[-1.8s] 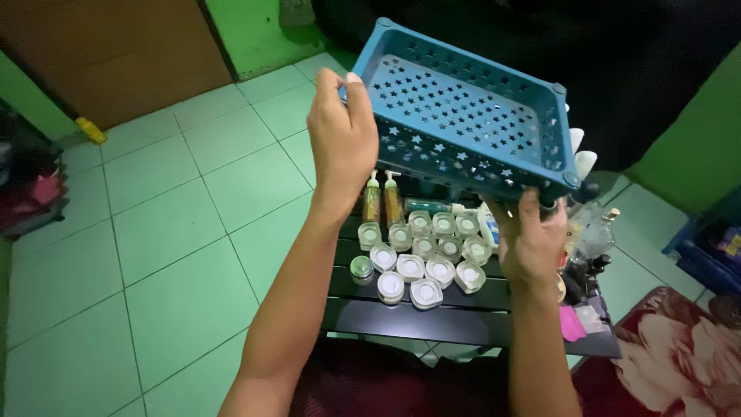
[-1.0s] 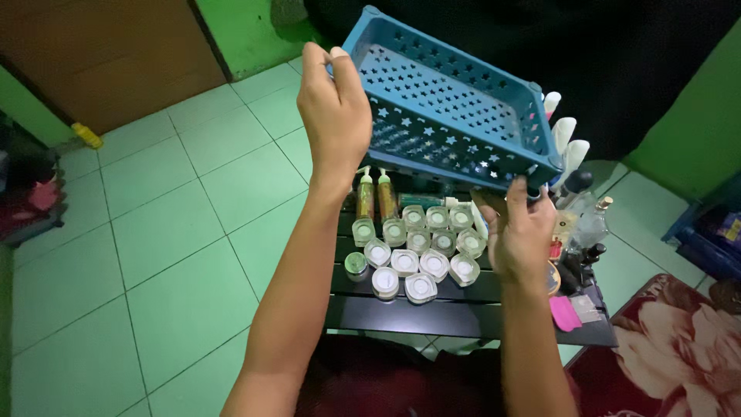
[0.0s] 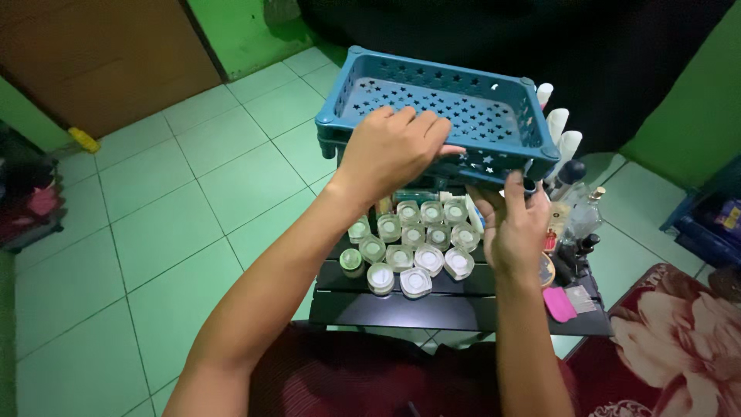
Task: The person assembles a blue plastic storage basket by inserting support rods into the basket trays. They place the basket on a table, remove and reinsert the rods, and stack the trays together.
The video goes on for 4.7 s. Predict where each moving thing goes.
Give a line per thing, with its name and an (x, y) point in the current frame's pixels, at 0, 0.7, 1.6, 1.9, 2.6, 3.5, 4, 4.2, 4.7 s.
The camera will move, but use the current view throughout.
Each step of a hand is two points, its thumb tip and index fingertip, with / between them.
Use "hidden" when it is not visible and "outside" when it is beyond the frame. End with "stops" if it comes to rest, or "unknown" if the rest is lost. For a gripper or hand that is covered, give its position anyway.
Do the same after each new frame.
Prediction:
blue perforated tray with capped corners: (446, 114) (442, 115) (389, 135) (369, 137) (360, 136) (358, 155) (360, 152) stops
blue perforated tray with corner sockets: hidden hidden (391, 192) (378, 195) (298, 190) (357, 208) (364, 211) (363, 211) (351, 203)
left hand: (458, 151)/(426, 139) (445, 159)/(421, 141) (350, 183)/(342, 158) (336, 184)/(329, 165) (348, 191)/(322, 171) (335, 199)/(331, 184) (333, 205)/(323, 176) (334, 204)/(328, 178) (314, 195)/(310, 172)
right hand: (516, 174)/(511, 160) (503, 178)/(499, 163) (472, 198)/(470, 178) (454, 192)/(504, 167) (293, 179)/(306, 167) (316, 84)/(307, 53) (302, 72)/(292, 50) (299, 69)/(287, 50) (334, 112)/(337, 75)

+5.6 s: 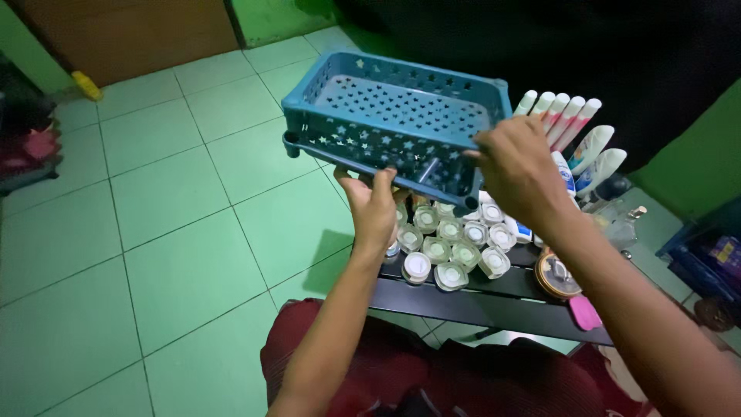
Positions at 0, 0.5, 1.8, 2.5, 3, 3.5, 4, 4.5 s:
blue perforated tray with capped corners: (399, 110) (405, 75) (483, 242) (465, 230) (489, 244) stops
blue perforated tray with corner sockets: (399, 171) (397, 148) (288, 141) (349, 153) (405, 170) (403, 167) (392, 167) (393, 172)
bunch of three blue plastic rods: hidden (444, 148) (444, 148) (444, 148) (444, 148) (422, 210) (416, 209) (410, 216)
left hand: (390, 170)/(364, 156) (373, 167)/(367, 160) (266, 173)/(271, 164) (328, 182)/(324, 173) (375, 193)/(377, 176) (380, 197)/(381, 188) (364, 190)/(368, 179) (356, 190)/(360, 175)
right hand: (466, 154)/(477, 144) (496, 76)/(511, 71) (537, 313)/(538, 301) (487, 295)/(500, 267) (489, 212)/(479, 166) (444, 253)/(428, 175) (432, 231)/(439, 202) (424, 256)/(434, 225)

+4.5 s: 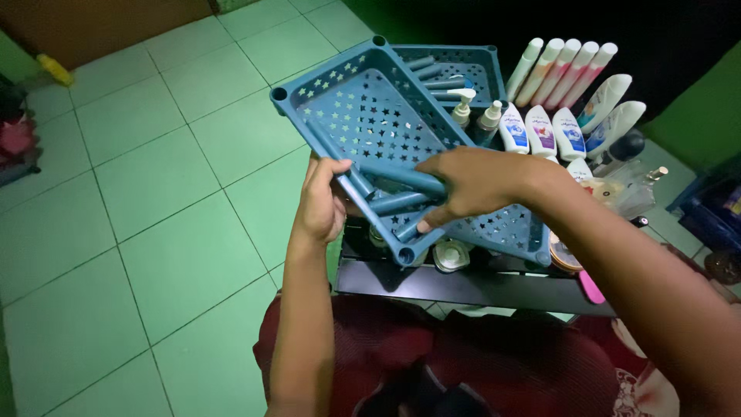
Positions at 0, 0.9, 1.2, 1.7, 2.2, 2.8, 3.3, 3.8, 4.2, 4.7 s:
blue perforated tray with capped corners: (500, 229) (500, 229) (500, 229) (500, 229) (500, 229) (500, 229) (500, 229) (500, 229) (500, 229) (456, 196)
blue perforated tray with corner sockets: (382, 139) (373, 142) (358, 138) (291, 132) (309, 131) (405, 136) (388, 139) (316, 126) (256, 120) (243, 117)
bunch of three blue plastic rods: (403, 195) (396, 180) (444, 122) (466, 199) (471, 198) (479, 201) (494, 207) stops
blue plastic rod: (338, 154) (338, 154) (338, 154) (338, 154) (338, 154) (401, 180) (463, 111) (516, 189) (489, 185) (489, 185)
left hand: (341, 164)/(345, 145) (334, 161)/(342, 143) (319, 160)/(325, 143) (253, 164)/(270, 142) (268, 162)/(288, 147) (379, 168)/(381, 151) (358, 170)/(361, 151) (273, 157)/(300, 142) (229, 158)/(251, 140) (217, 162)/(241, 142)
right hand: (423, 236)/(433, 198) (419, 200)/(426, 178) (445, 144)/(448, 125) (462, 200)/(470, 192) (486, 193)/(506, 192) (415, 205)/(397, 168) (493, 129)/(475, 106) (554, 204)/(543, 186) (554, 194)/(556, 167) (468, 218)/(459, 195)

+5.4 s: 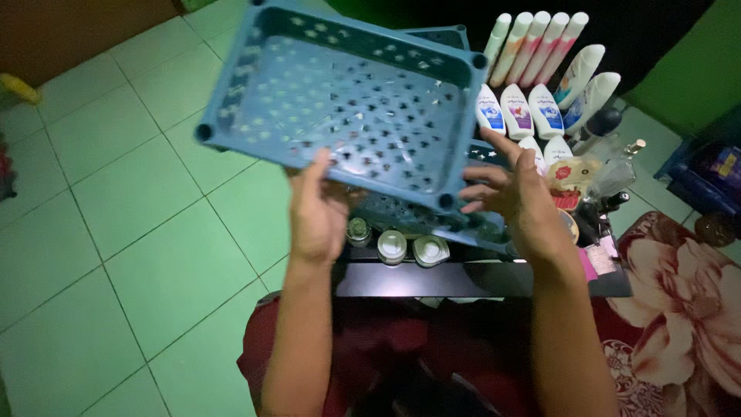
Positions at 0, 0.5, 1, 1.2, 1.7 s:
blue perforated tray with corner sockets: (347, 107) (480, 132) (451, 171) (440, 171) (437, 170)
left hand: (319, 156)/(331, 141) (289, 166)/(350, 140) (346, 171)/(338, 144) (343, 171)/(334, 145) (342, 166)/(332, 145)
right hand: (530, 154)/(484, 135) (604, 182)/(589, 148) (536, 200)/(531, 179) (519, 201)/(521, 177) (541, 186)/(549, 166)

